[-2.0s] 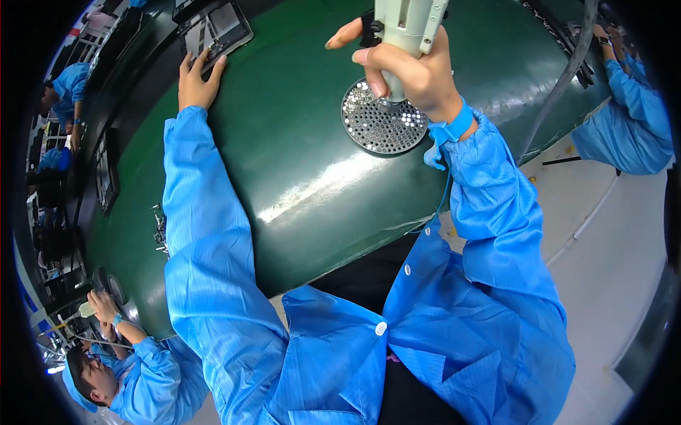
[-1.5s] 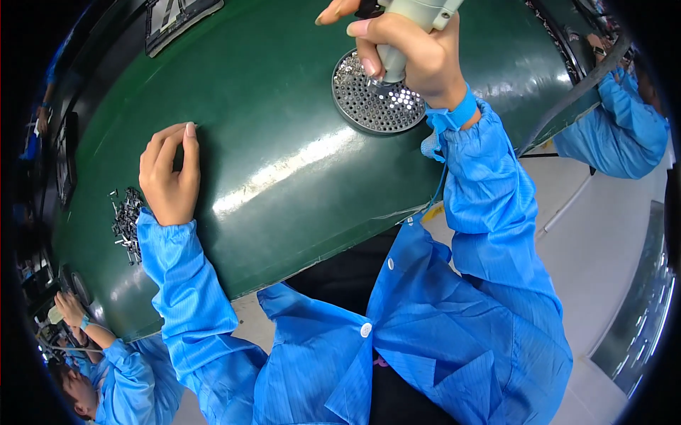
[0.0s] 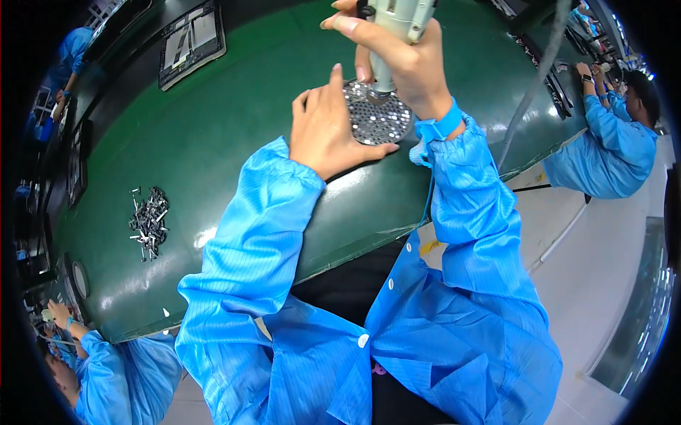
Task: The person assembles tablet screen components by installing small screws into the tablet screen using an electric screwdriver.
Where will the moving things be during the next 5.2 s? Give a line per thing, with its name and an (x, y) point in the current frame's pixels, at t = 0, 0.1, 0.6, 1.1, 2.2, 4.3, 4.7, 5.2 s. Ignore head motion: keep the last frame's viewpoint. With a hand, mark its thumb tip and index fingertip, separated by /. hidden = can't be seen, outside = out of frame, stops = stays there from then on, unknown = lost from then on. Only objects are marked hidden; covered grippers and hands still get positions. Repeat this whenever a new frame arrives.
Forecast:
pale green electric screwdriver: (396, 25) (382, 20) (321, 7) (321, 15) (471, 20) (334, 21) (408, 12) (452, 14)
round perforated screw tray: (375, 110) (360, 104) (349, 107) stops
left hand: (384, 149)/(335, 69) (375, 142)/(322, 65) (327, 156)/(267, 81) (301, 305)/(303, 290) (247, 201)/(239, 185) (364, 152)/(314, 81) (362, 151)/(305, 77) (356, 153)/(309, 83)
right hand: (338, 25)/(338, 11) (330, 19)/(328, 6) (276, 28)/(265, 23) (272, 27)/(271, 18) (443, 10)/outside (298, 51)/(282, 36) (380, 18)/(367, 7) (416, 8)/(405, 1)

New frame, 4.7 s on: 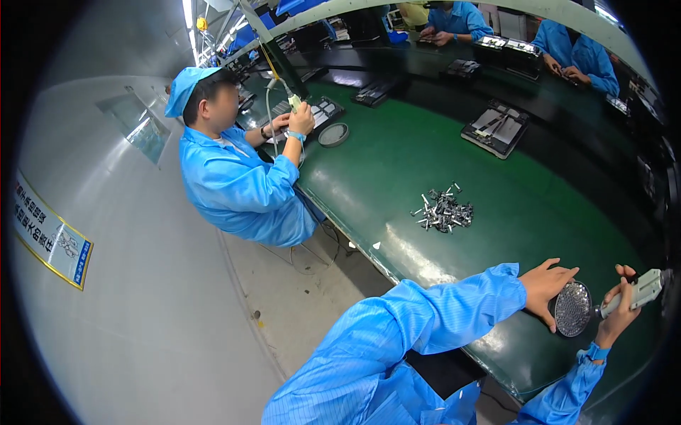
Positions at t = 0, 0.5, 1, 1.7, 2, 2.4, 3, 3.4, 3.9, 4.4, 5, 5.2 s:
pale green electric screwdriver: (636, 292) (646, 315) (626, 290) (628, 294) (629, 293) (628, 297) (633, 295) (629, 313) (632, 324) (630, 330) (612, 299) (619, 306)
black tablet assembly with silver panels: hidden (657, 306) (657, 306) (657, 306) (657, 306) (657, 306) (657, 306) (657, 306) (657, 306) (657, 306) (657, 306) (656, 258)
left hand: (546, 335)/(575, 266) (545, 332)/(574, 273) (546, 330)/(576, 264) (545, 337)/(581, 275) (546, 337)/(581, 279) (548, 331)/(578, 281) (542, 328)/(574, 281) (546, 334)/(574, 295) (550, 340)/(578, 296) (567, 320)/(567, 302) (620, 246)/(618, 227) (633, 255)/(623, 232)
right hand: (626, 281)/(629, 267) (640, 295)/(641, 285) (614, 276)/(609, 270) (616, 276)/(612, 271) (614, 279)/(612, 270) (615, 281)/(611, 276) (615, 281)/(612, 275) (614, 300)/(613, 288) (621, 310)/(621, 297) (617, 315)/(618, 302) (604, 291)/(610, 284) (607, 285)/(614, 277)

